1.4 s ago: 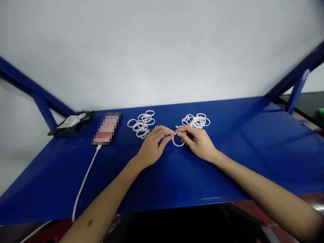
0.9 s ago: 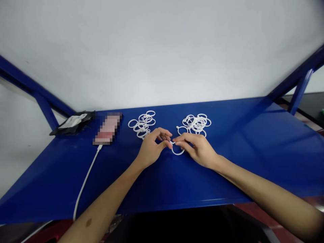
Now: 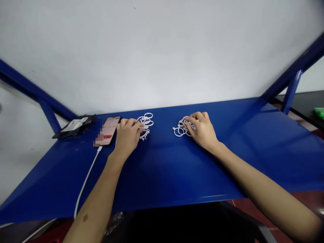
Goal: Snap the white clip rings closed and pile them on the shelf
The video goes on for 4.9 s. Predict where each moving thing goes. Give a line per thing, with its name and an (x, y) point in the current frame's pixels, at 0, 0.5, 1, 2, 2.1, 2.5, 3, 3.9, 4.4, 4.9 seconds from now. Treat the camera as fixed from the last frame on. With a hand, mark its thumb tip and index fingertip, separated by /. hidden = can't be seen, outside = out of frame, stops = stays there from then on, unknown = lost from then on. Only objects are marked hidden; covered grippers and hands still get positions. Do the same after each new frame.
white clip ring: hidden (161, 131) (172, 147) hidden hidden hidden hidden hidden hidden hidden
white clip ring: hidden (153, 126) (153, 126) (154, 127) (158, 128) (171, 140) (172, 149) hidden hidden hidden
white clip ring: hidden hidden hidden hidden hidden (140, 133) (140, 133) (159, 138) (171, 141) (171, 149)
left hand: (143, 127)/(144, 128) (158, 130)/(156, 129) (169, 139)/(167, 138) (157, 132)/(157, 130) (160, 132)/(161, 131) (166, 135)/(169, 137) (169, 138)/(166, 141) (143, 126)/(144, 124) (168, 138)/(169, 135) (167, 140)/(167, 139)
right hand: (186, 123)/(183, 119) (174, 137)/(169, 127) (172, 141)/(172, 143) (187, 122)/(185, 117) (184, 125)/(181, 119) (175, 139)/(171, 134) (173, 144)/(172, 146) (186, 123)/(182, 119) (174, 138)/(171, 135) (172, 145)/(170, 147)

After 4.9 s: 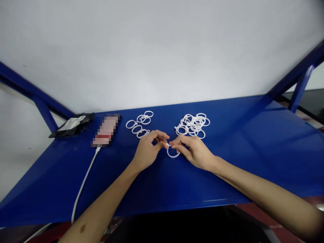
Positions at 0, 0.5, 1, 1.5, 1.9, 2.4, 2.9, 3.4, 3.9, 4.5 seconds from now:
white clip ring: hidden hidden (156, 132) (170, 147) (171, 155) hidden hidden hidden hidden hidden
white clip ring: (137, 129) (137, 129) (137, 129) (137, 129) (137, 129) (141, 128) (156, 130) (171, 146) (175, 142) hidden
white clip ring: hidden hidden hidden (142, 133) (142, 133) (142, 133) (142, 133) (142, 133) (142, 133) (151, 135)
left hand: (169, 141)/(168, 139) (149, 134)/(146, 130) (155, 129)/(158, 125) (171, 140)/(168, 136) (171, 147)/(167, 139) (141, 124)/(141, 124) (152, 129)/(157, 121) (169, 141)/(167, 139) (165, 140)/(163, 135) (155, 134)/(158, 131)
right hand: (174, 146)/(172, 148) (192, 120)/(190, 119) (180, 133)/(176, 126) (174, 143)/(170, 140) (173, 150)/(171, 152) (191, 119)/(189, 120) (182, 131)/(177, 125) (176, 143)/(171, 141) (177, 137)/(175, 138) (196, 115)/(195, 113)

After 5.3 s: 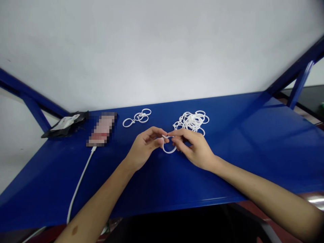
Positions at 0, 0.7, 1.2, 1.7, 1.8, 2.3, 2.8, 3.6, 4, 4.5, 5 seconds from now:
white clip ring: (169, 144) (179, 128) hidden hidden hidden hidden hidden hidden hidden hidden hidden
white clip ring: (139, 117) (139, 117) (154, 124) (169, 132) (172, 134) (173, 144) (173, 147) hidden hidden hidden hidden
white clip ring: (146, 112) (146, 112) (146, 112) (146, 112) (146, 112) (146, 112) (146, 112) (159, 121) (170, 140) (166, 152) hidden
left hand: (165, 139)/(165, 135) (155, 126)/(154, 121) (148, 126)/(148, 127) (167, 140)/(169, 142) (173, 144)/(173, 146) (169, 137)/(165, 136) (169, 138)/(165, 139) (155, 123)/(156, 122) (165, 139)/(164, 136) (166, 140)/(164, 139) (148, 128)/(149, 117)
right hand: (173, 139)/(168, 136) (182, 125)/(180, 126) (192, 115)/(191, 111) (175, 133)/(170, 131) (173, 134)/(170, 137) (174, 139)/(171, 138) (173, 142)/(169, 142) (186, 122)/(182, 114) (174, 138)/(170, 135) (171, 149)/(170, 152) (189, 117)/(190, 118)

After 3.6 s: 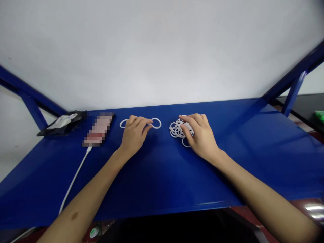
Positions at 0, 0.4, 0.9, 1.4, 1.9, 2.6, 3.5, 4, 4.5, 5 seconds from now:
white clip ring: (156, 124) (165, 144) (161, 155) hidden hidden hidden hidden hidden hidden hidden
white clip ring: (137, 123) (137, 123) (137, 123) (140, 123) (144, 133) (162, 148) hidden hidden hidden hidden
white clip ring: (125, 124) (125, 124) (125, 124) (125, 124) (125, 124) (125, 124) (127, 124) (146, 131) (162, 148) (161, 157)
left hand: (152, 125)/(153, 124) (161, 141)/(160, 139) (162, 143)/(160, 141) (145, 130)/(147, 118) (153, 133)/(153, 132) (164, 142)/(158, 142) (133, 124)/(130, 117) (149, 131)/(150, 132) (158, 142)/(161, 140) (164, 145)/(160, 144)
right hand: (182, 125)/(179, 117) (170, 141)/(166, 138) (166, 152)/(165, 154) (186, 121)/(186, 122) (175, 134)/(172, 130) (168, 141)/(165, 140) (190, 116)/(186, 116) (184, 124)/(181, 120) (168, 143)/(165, 141) (165, 152)/(165, 154)

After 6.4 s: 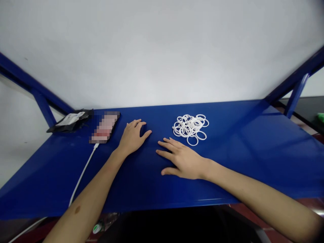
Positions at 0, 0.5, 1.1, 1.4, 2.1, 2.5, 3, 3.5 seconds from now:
left hand: (150, 130)/(145, 123) (149, 130)/(146, 124) (149, 130)/(146, 124) (149, 130)/(146, 124) (149, 131)/(146, 124) (149, 131)/(146, 124) (164, 137)/(166, 134) (166, 138)/(166, 138)
right hand: (161, 176)/(156, 151) (161, 174)/(157, 151) (162, 173)/(157, 151) (162, 173)/(157, 151) (162, 173)/(157, 151) (163, 173)/(157, 151) (162, 168)/(167, 162) (162, 172)/(168, 163)

